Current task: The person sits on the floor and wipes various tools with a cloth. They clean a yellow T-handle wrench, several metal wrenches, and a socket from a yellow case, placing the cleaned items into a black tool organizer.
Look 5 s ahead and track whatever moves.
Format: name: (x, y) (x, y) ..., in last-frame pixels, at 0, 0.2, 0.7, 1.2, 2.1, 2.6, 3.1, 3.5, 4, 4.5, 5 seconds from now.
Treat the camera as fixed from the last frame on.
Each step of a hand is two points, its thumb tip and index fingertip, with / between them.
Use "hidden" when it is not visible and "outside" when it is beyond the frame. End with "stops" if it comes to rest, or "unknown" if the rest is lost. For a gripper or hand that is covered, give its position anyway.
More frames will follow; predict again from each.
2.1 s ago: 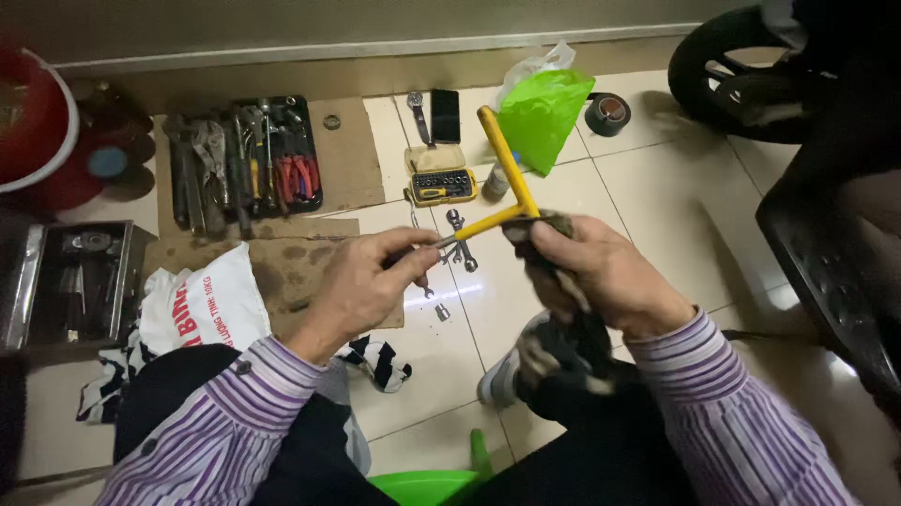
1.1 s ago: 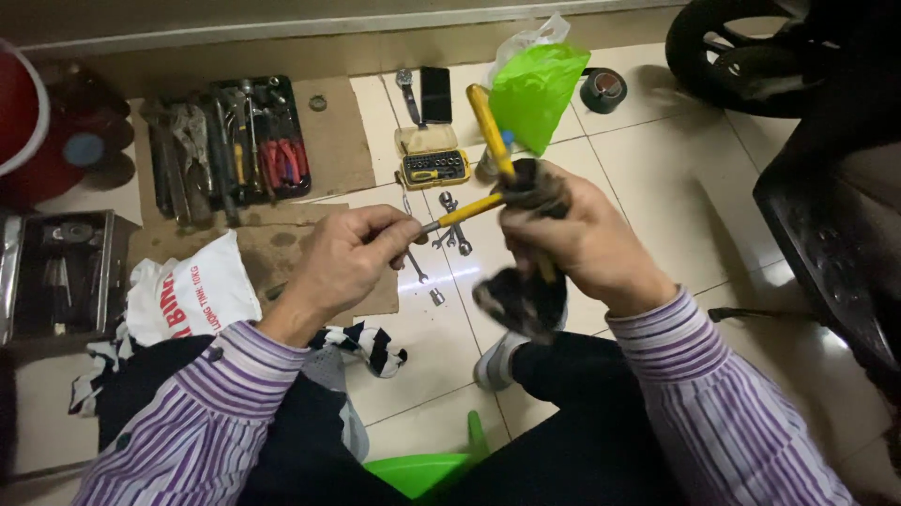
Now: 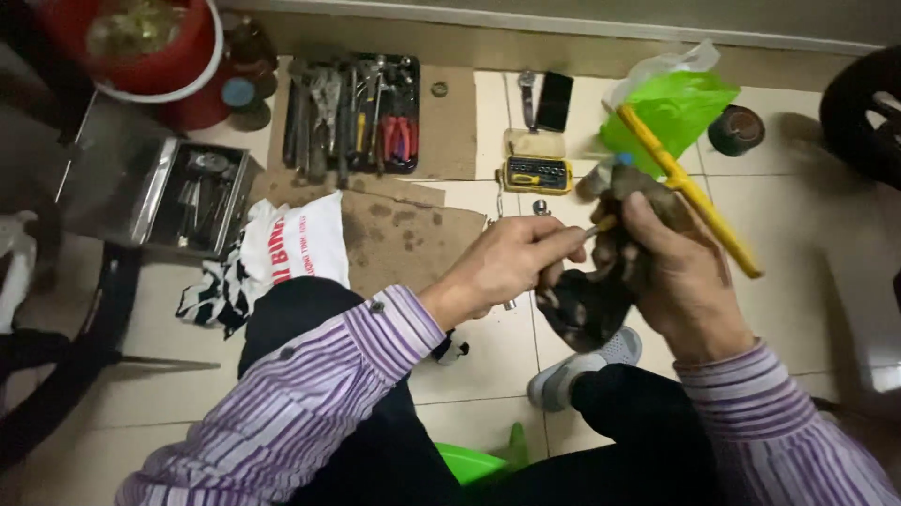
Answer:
yellow T-handle wrench: (608, 224) (611, 234) (602, 172) (586, 173) (367, 112) (343, 107) (335, 123) (326, 126) (341, 121) (344, 138) (344, 138)
dark wiping cloth: (605, 274) (610, 276) (667, 286) (640, 294) (652, 297) hidden hidden hidden hidden hidden (548, 260)
left hand: (584, 229)/(580, 257) (584, 238)/(579, 277) (552, 194)/(561, 206) (559, 200)/(530, 135) (366, 118)/(360, 112) (339, 116)/(335, 114) (320, 132)/(317, 140) (310, 137)/(302, 142) (339, 130)/(319, 141) (385, 168)/(377, 179) (485, 249)/(475, 258)
right hand: (624, 190)/(605, 193) (634, 220)/(620, 214) (655, 212)/(645, 219) (643, 241)/(631, 228) (626, 307)/(639, 258) unknown

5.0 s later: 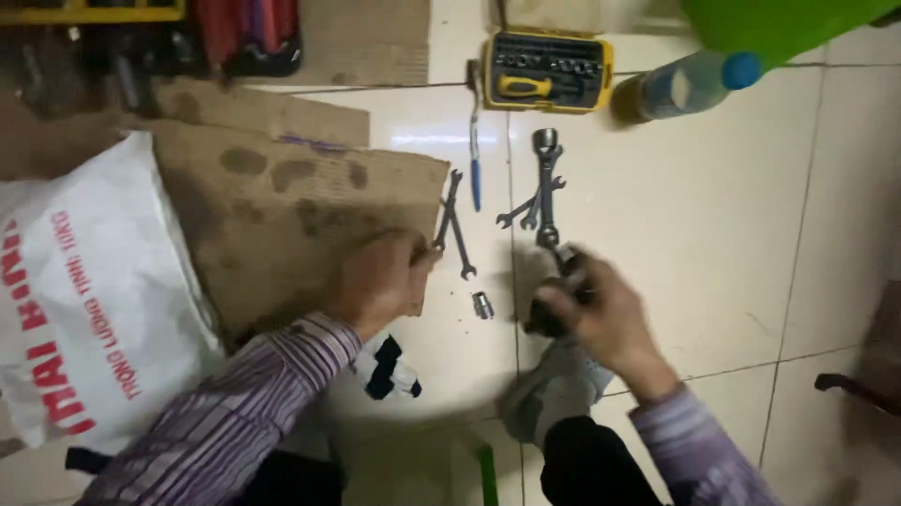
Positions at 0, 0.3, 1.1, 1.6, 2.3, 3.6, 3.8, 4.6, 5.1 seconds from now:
dark wiping cloth: (558, 298) (543, 290) (531, 285) (556, 278) (508, 246) (546, 267) (562, 264) (576, 277) (542, 309)
double-ended socket wrench: (546, 187) (551, 189) (498, 241) (492, 235) (507, 246) (524, 236) (537, 246) (548, 256) (519, 261)
left hand: (445, 260)/(426, 267) (486, 236)/(445, 229) (534, 266)/(526, 275) (508, 260)/(506, 279) (505, 257)/(504, 297) (514, 255)/(523, 290) (531, 269)/(525, 317) (537, 278)/(546, 284) (528, 256)/(535, 233)
right hand: (542, 290)/(570, 255) (548, 237)/(576, 223) (500, 313)/(517, 291) (551, 281)/(561, 249) (540, 257)/(521, 224) (578, 244)/(555, 243) (554, 252)/(559, 250) (571, 244)/(561, 241) (521, 287)/(506, 270)

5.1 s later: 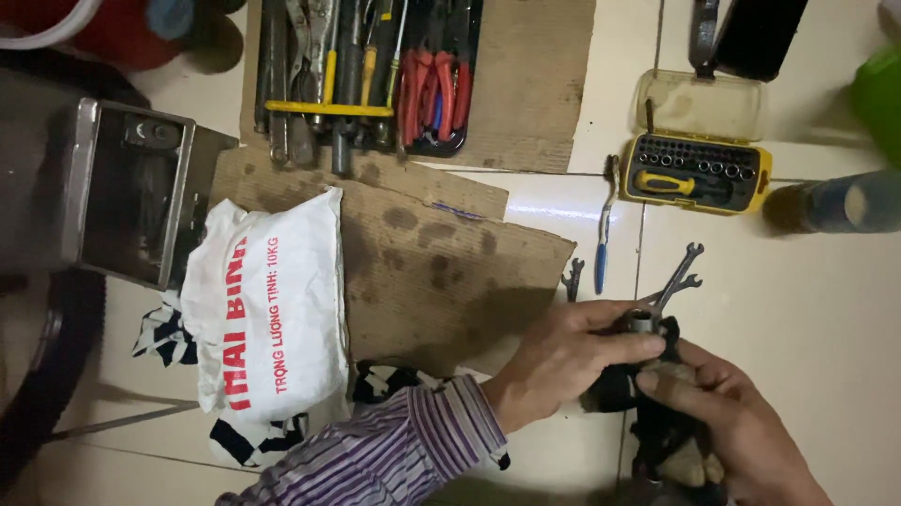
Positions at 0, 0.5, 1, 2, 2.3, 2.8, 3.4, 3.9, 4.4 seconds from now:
dark wiping cloth: (662, 408) (625, 413) (633, 417) (654, 435) (648, 436) (647, 434) (643, 427) stops
double-ended socket wrench: (643, 351) (605, 336) (576, 311) (416, 95) (417, 102) (414, 78) (395, 61) (406, 71) (429, 97)
left hand: (659, 350)/(668, 328) (622, 293)/(625, 305) (592, 260)/(604, 283) (424, 50)/(411, 27) (427, 55)/(417, 37) (409, 49)/(408, 30) (391, 8)/outside (405, 23)/outside (419, 51)/(421, 33)
right hand: (640, 378)/(626, 357) (606, 394)/(598, 381) (614, 402)/(606, 385) (651, 432)/(654, 429) (649, 429)/(656, 431) (654, 438)/(648, 429) (650, 437)/(653, 431) (642, 438)/(644, 429) (643, 440)/(645, 431)

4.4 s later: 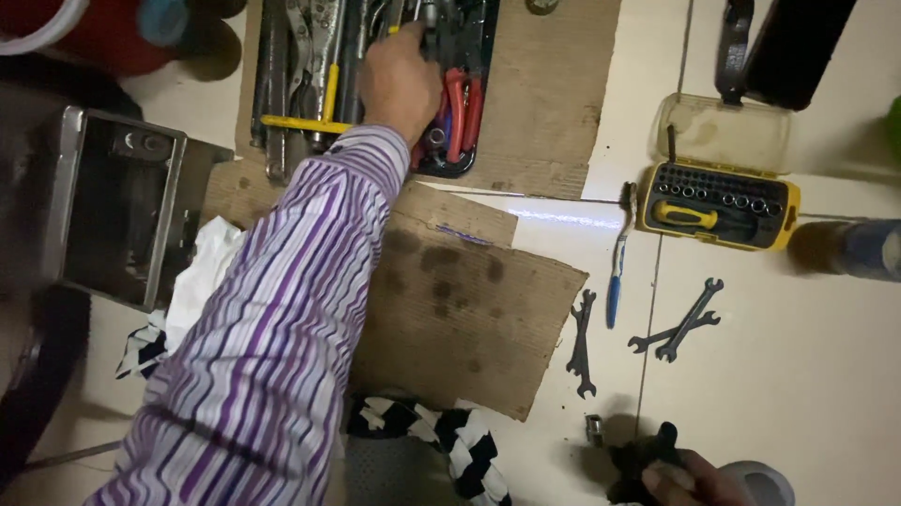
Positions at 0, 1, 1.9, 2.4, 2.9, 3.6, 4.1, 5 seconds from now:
dark wiping cloth: (648, 464) (657, 424) (661, 388) (701, 386) (674, 451) (662, 411) (644, 451) (657, 462)
small open-ended wrench: (581, 351) (579, 346) (626, 404) (638, 386) (645, 433) (598, 364) (612, 416) (532, 206)
left hand: (426, 64)/(429, 45) (601, 366)/(569, 365) (631, 426)/(622, 422) (637, 425)/(625, 424) (655, 461)/(660, 461) (590, 393)/(587, 385) (622, 437)/(618, 417) (543, 257)/(539, 252)
right hand: (651, 480)/(653, 469) (661, 454)/(662, 405) (675, 409)/(663, 365) (716, 391)/(719, 348) (681, 420)/(669, 406) (652, 447)/(667, 394) (652, 413)/(638, 403) (680, 460)/(670, 425)

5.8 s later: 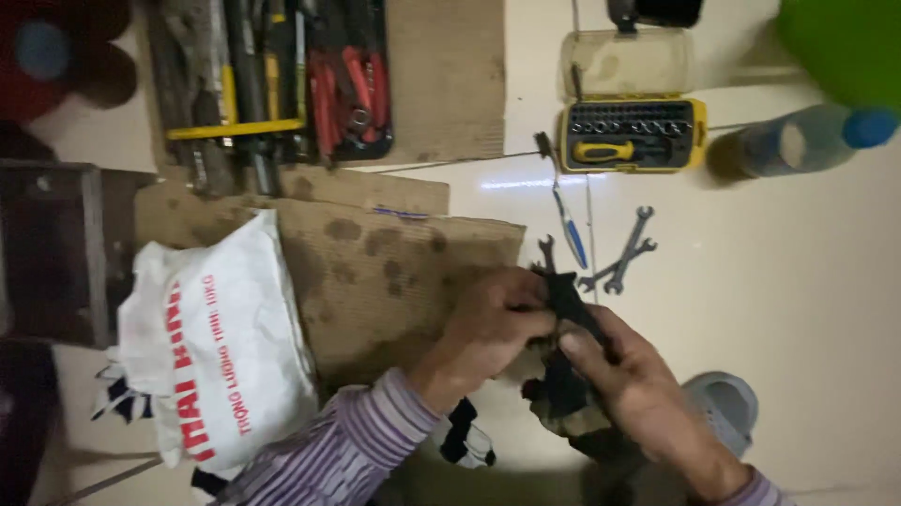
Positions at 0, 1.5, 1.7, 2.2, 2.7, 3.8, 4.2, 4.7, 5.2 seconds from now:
dark wiping cloth: (570, 365) (630, 386) (632, 389) (633, 387) (632, 384) (634, 385) (630, 387) (634, 389) (624, 383)
double-ended socket wrench: (345, 70) (345, 70) (345, 70) (345, 70) (339, 97) hidden hidden hidden hidden
small open-ended wrench: (552, 312) (288, 42) (296, 44) hidden hidden hidden hidden hidden hidden
left hand: (552, 320)/(549, 305) (317, 56)/(293, 54) (328, 61)/(307, 62) (356, 62)/(310, 65) (358, 67)/(315, 77) outside (313, 12)/(291, 4) outside (344, 15)/outside
right hand: (569, 335)/(554, 322) (635, 363)/(631, 367) (638, 366)/(630, 366) (644, 378)/(639, 374) (640, 369)/(640, 382) (658, 415)/(648, 369) (644, 372)/(638, 376) (659, 401)/(644, 380) (635, 378)/(632, 363)

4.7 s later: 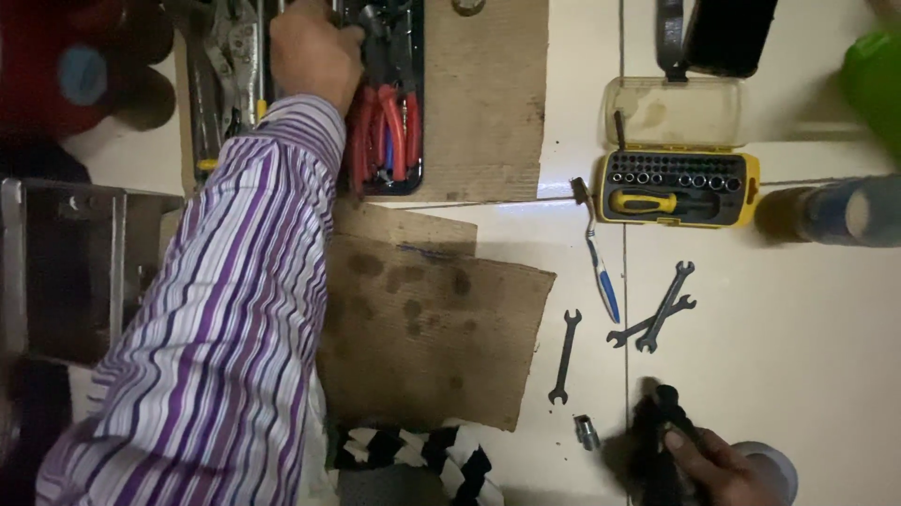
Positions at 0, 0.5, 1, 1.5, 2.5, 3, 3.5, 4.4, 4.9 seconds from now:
dark wiping cloth: (662, 447) (657, 451) (657, 371) (656, 367) (657, 370) (668, 374) (670, 422) outside outside
small metal socket: (586, 433) (586, 433) (586, 433) (586, 433) (586, 433) (586, 433) (588, 434) (598, 455) (607, 471)
left hand: (358, 28)/(340, 29) (387, 51)/(367, 34) (481, 38)/outside (486, 33)/(487, 15) (453, 106)/(451, 86) (517, 455)/(505, 433) (606, 450)/(584, 416) (615, 494)/(614, 438) (628, 465)/(637, 475)
right hand: (689, 464)/(674, 439) (670, 448)/(666, 428) (657, 391)/(671, 353) (671, 396)/(665, 350) (661, 396)/(670, 347) (671, 393)/(685, 355) (674, 433)/(679, 401) outside/(641, 454) (653, 503)/(645, 468)

